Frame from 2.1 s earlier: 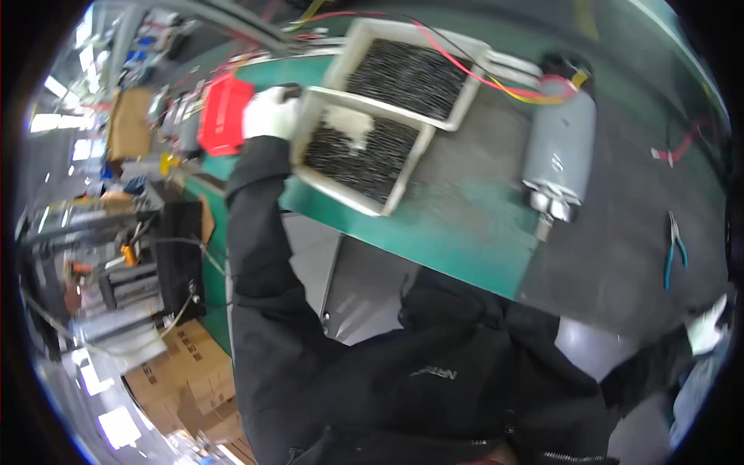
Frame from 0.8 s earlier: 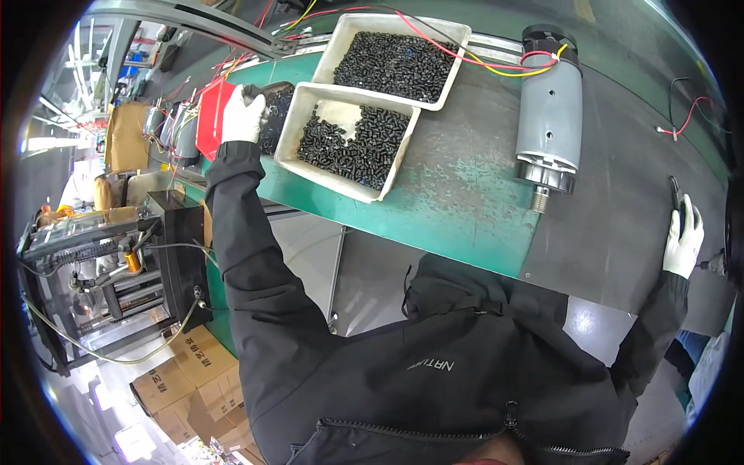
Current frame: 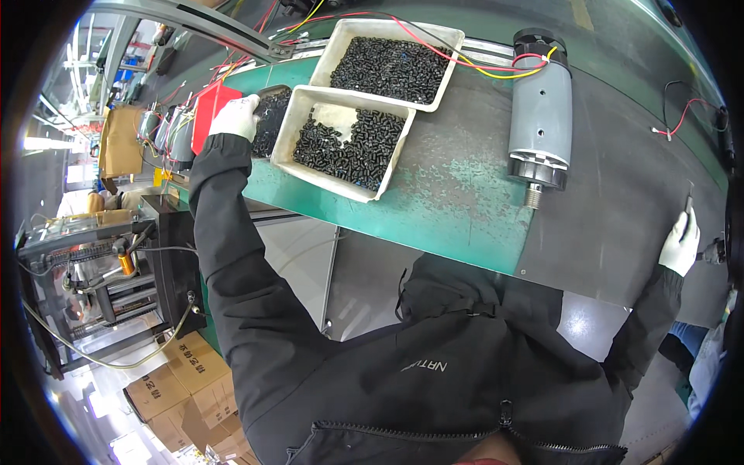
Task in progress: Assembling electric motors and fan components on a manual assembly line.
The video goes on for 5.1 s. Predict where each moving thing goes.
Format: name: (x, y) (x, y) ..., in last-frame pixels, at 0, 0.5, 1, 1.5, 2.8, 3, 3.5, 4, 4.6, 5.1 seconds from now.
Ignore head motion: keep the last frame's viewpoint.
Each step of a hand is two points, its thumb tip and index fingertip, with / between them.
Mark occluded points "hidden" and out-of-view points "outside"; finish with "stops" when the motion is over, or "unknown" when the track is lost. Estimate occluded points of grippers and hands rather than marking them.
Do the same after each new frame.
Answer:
blue-handled circlip pliers: (689, 207) (642, 254) (637, 272) (628, 254) (646, 86) (605, 83) hidden (699, 286) (657, 163) (665, 158)
gray cylindrical motor with fan and wires: (541, 114) (541, 114) (541, 114) (541, 114) (541, 114) (540, 114) (589, 169) (570, 225) (570, 248) (651, 153)
left hand: (255, 115)/(254, 104) (526, 210)/(542, 180) (545, 218)/(579, 194) (541, 201)/(580, 191) (572, 4)/(561, 1) (562, 44)/(526, 42) (577, 238)/(612, 106) (564, 314)/(618, 227) (582, 320)/(613, 210) (662, 256)/(707, 169)
right hand: (683, 215)/(691, 206) (641, 246)/(640, 192) (629, 256)/(622, 194) (627, 253)/(615, 188) (627, 112)/(622, 94) (595, 99)/(585, 85) (662, 281)/(656, 233) (677, 276)/(659, 217) (650, 179)/(669, 159) (607, 184)/(608, 165)

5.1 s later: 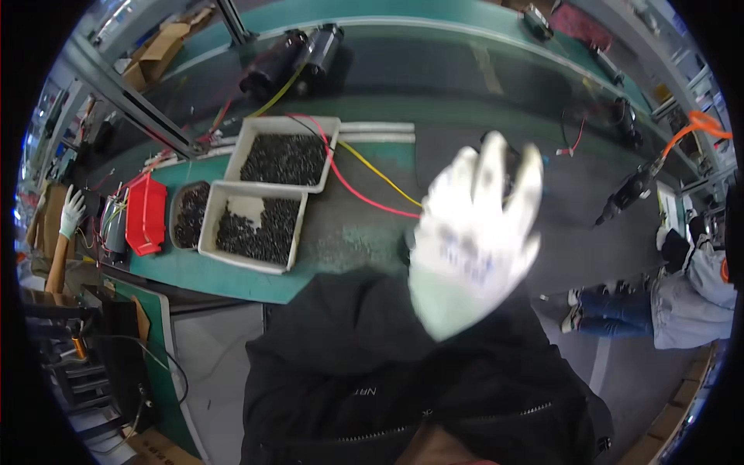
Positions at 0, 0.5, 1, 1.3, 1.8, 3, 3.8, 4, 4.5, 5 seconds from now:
gray cylindrical motor with fan and wires: (507, 166) (540, 82) (550, 90) stops
gray cylindrical motor with fan and wires: (321, 53) (321, 53) (321, 53) (319, 48) (369, 69) (432, 161) stops
black and gray pneumatic screwdriver: (629, 191) (629, 191) (629, 191) (629, 191) (629, 191) (629, 191) (584, 220) (577, 235) (559, 213) (552, 220)
left hand: (525, 236)/(532, 153) (391, 288)/(390, 269) (373, 279)/(369, 262) (375, 278)/(369, 262) (378, 281)/(371, 264) (276, 146)/(269, 138) (259, 150)/(253, 142) (318, 196)/(329, 173) (370, 232)/(398, 223) (417, 240)/(425, 239)
right hand: (474, 207)/(474, 192) (537, 78)/(553, 80) (348, 90)/(338, 89) (308, 78)/(302, 88) (411, 82)/(410, 95) (650, 180)/(665, 179) (597, 220)/(586, 183) (600, 217)/(593, 171) (576, 217)/(572, 165) (567, 205)/(565, 163)

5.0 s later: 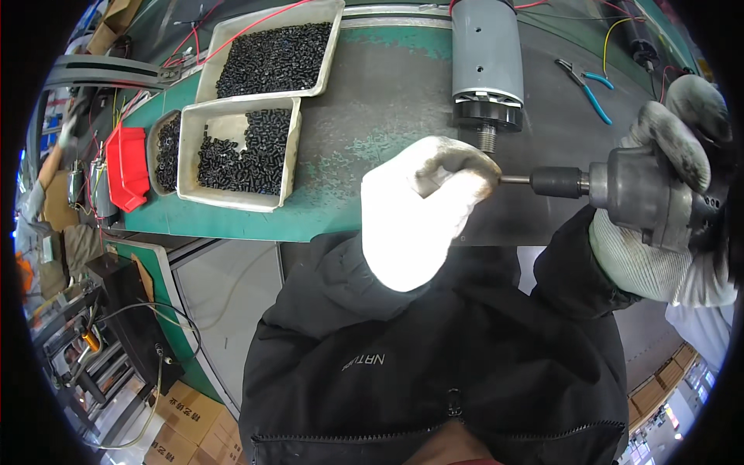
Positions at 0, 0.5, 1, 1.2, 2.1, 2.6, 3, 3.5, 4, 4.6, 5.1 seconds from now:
black and gray pneumatic screwdriver: (663, 195) (651, 175) (632, 142) (622, 136) (613, 142) (616, 134) (641, 163) (655, 181) (657, 183) (657, 192) (674, 213)
left hand: (469, 169)/(479, 167) (466, 135)/(499, 169) (467, 132)/(508, 151) (465, 133)/(504, 151) (469, 130)/(513, 158) (473, 128)/(515, 160) (513, 155)/(506, 167) (207, 126)/(206, 125) (207, 127)/(205, 120) (209, 130)/(211, 113) (424, 223)/(446, 162)
right hand: (707, 205)/(706, 135) (691, 182)/(689, 128) (660, 136)/(662, 89) (643, 129)/(646, 79) (627, 129)/(645, 84) (615, 108)/(624, 83) unknown

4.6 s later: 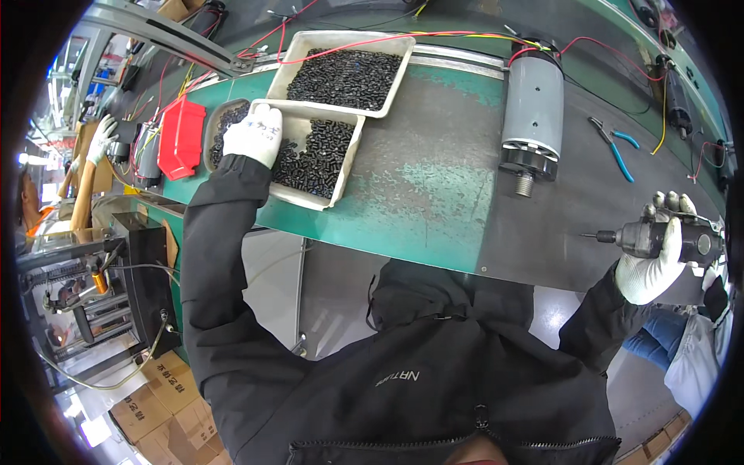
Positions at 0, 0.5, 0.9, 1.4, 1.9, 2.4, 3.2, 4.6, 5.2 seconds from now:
blue-handled circlip pliers: (609, 139) (609, 139) (609, 139) (609, 139) (609, 139) (609, 139) (609, 139) (642, 143) (676, 179)
black and gray pneumatic screwdriver: (663, 241) (668, 250) (660, 251) (653, 231) (653, 191) (617, 174) (683, 207) (712, 201) (712, 201)
left hand: (269, 126)/(273, 111) (456, 228)/(479, 188) (505, 215)/(528, 208) (522, 213)/(529, 209) (526, 178)/(540, 187) (534, 199)/(531, 197) (532, 194)/(534, 194) (225, 133)/(214, 129) (326, 65)/(335, 65)
right hand: (672, 223)/(680, 197) (705, 251)/(714, 207) unknown

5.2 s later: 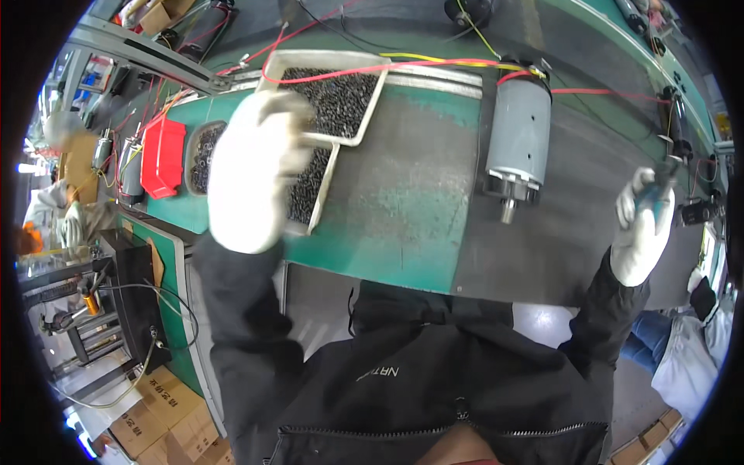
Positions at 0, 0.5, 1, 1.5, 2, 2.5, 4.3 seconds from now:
blue-handled circlip pliers: (657, 192) (583, 231) (580, 154) (571, 104) (645, 240) (642, 266) (605, 173)
gray cylindrical motor with fan and wires: (520, 134) (520, 134) (520, 134) (502, 132) (556, 229) (550, 232) (634, 67)
left hand: (282, 113)/(295, 106) (487, 211)/(499, 202) (523, 128)/(521, 126) (529, 58)/(496, 61) (548, 316)/(626, 179) (552, 325)/(620, 246) (491, 235)/(504, 224)
right hand: (645, 202)/(648, 174) (611, 254)/(604, 187) (595, 165)/(591, 126) (569, 129)/(558, 103) (669, 257)/(661, 202) (653, 287)/(638, 245) (558, 24)/(549, 21)

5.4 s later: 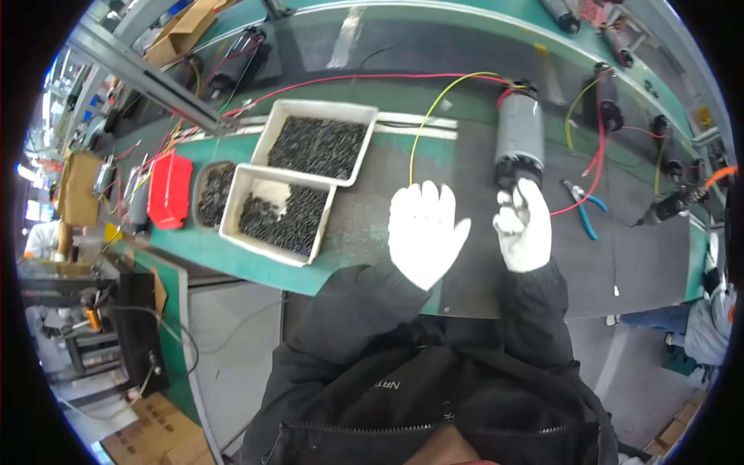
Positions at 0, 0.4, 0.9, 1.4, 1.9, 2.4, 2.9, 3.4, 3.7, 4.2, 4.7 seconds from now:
gray cylindrical motor with fan and wires: (520, 134) (515, 185) (512, 188) (512, 188) (512, 188) (512, 188) (512, 188) (512, 188) (512, 188) (512, 188) (515, 194)
black and gray pneumatic screwdriver: (672, 205) (672, 205) (672, 205) (671, 231) (593, 282) (615, 294) (604, 300) (585, 300) (569, 301) (565, 265) (575, 239)
left hand: (462, 220)/(446, 187) (379, 244)/(376, 227) (285, 127)/(283, 113) (287, 129)/(287, 115) (293, 127)/(298, 113) (297, 126)/(295, 115) (304, 127)/(303, 116) (482, 278)/(512, 271) (500, 285)/(512, 283) (492, 259)/(502, 284) (496, 250)/(515, 264)
right hand: (523, 182)/(522, 193) (515, 251)/(502, 263) (669, 229)/(685, 232) (657, 219)/(664, 194) (606, 307)/(612, 255) (634, 301)/(636, 266) (632, 311)/(640, 271) (656, 331)/(671, 281) (645, 325)/(662, 279) (625, 280)/(635, 243) (618, 256)/(634, 223)

